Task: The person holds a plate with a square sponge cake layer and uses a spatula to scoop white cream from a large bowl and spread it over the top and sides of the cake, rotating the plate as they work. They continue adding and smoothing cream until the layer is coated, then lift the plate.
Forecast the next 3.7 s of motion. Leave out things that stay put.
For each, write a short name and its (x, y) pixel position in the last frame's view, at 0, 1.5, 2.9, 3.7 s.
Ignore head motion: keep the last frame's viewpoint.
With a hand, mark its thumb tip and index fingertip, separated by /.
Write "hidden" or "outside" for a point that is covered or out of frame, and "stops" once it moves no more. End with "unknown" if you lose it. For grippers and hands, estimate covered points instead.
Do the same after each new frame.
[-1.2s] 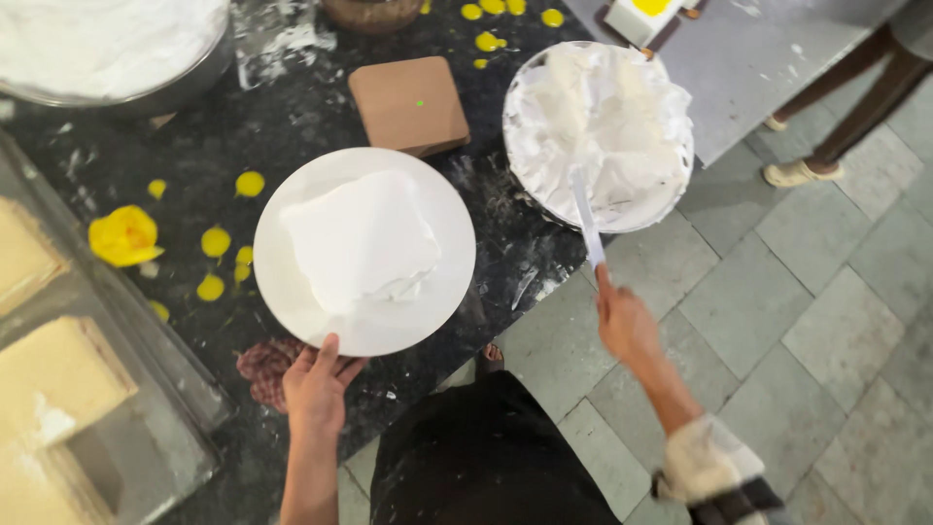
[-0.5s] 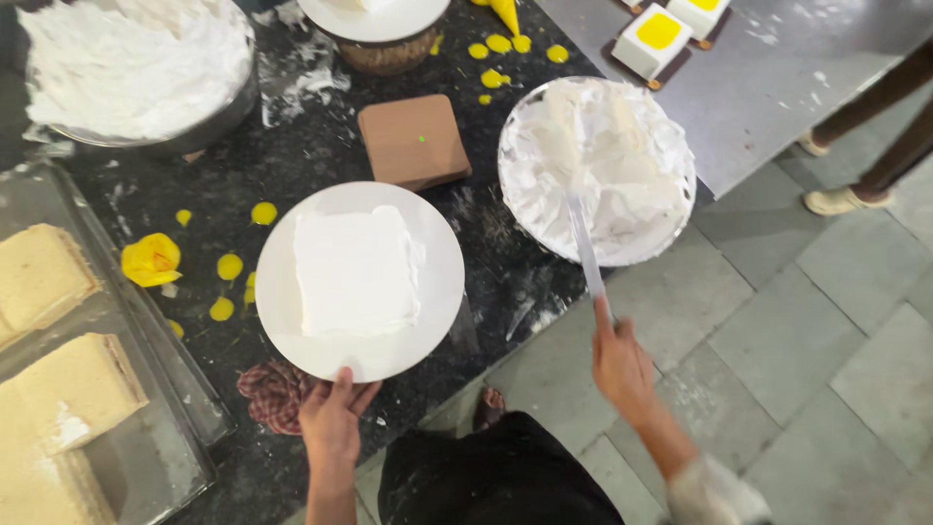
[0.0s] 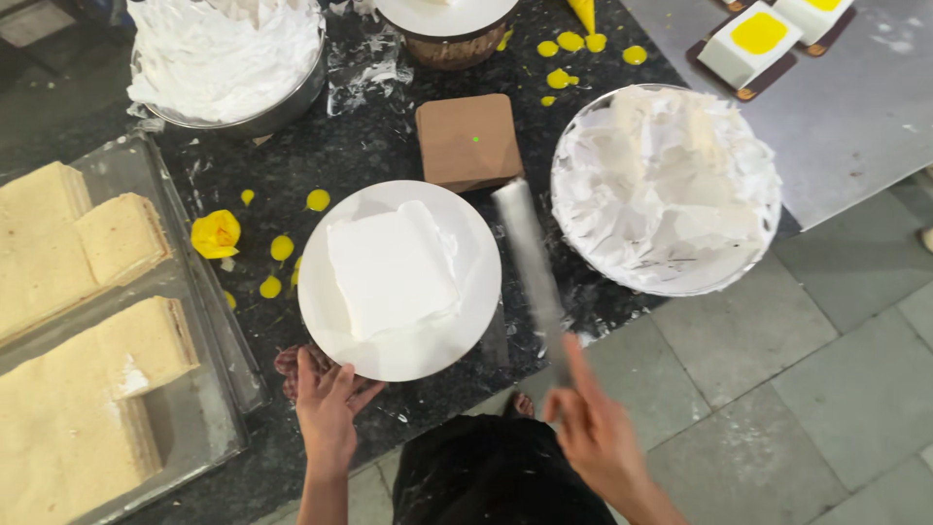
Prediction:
long metal icing spatula: (539, 289) (449, 292) (636, 328) (491, 300)
left hand: (347, 369)/(306, 347) (332, 383)/(300, 347) (346, 383)/(333, 349) (349, 376)/(312, 338)
right hand: (563, 398)/(573, 335) (463, 371)/(470, 325) (656, 409)/(665, 353) (512, 393)/(517, 341)

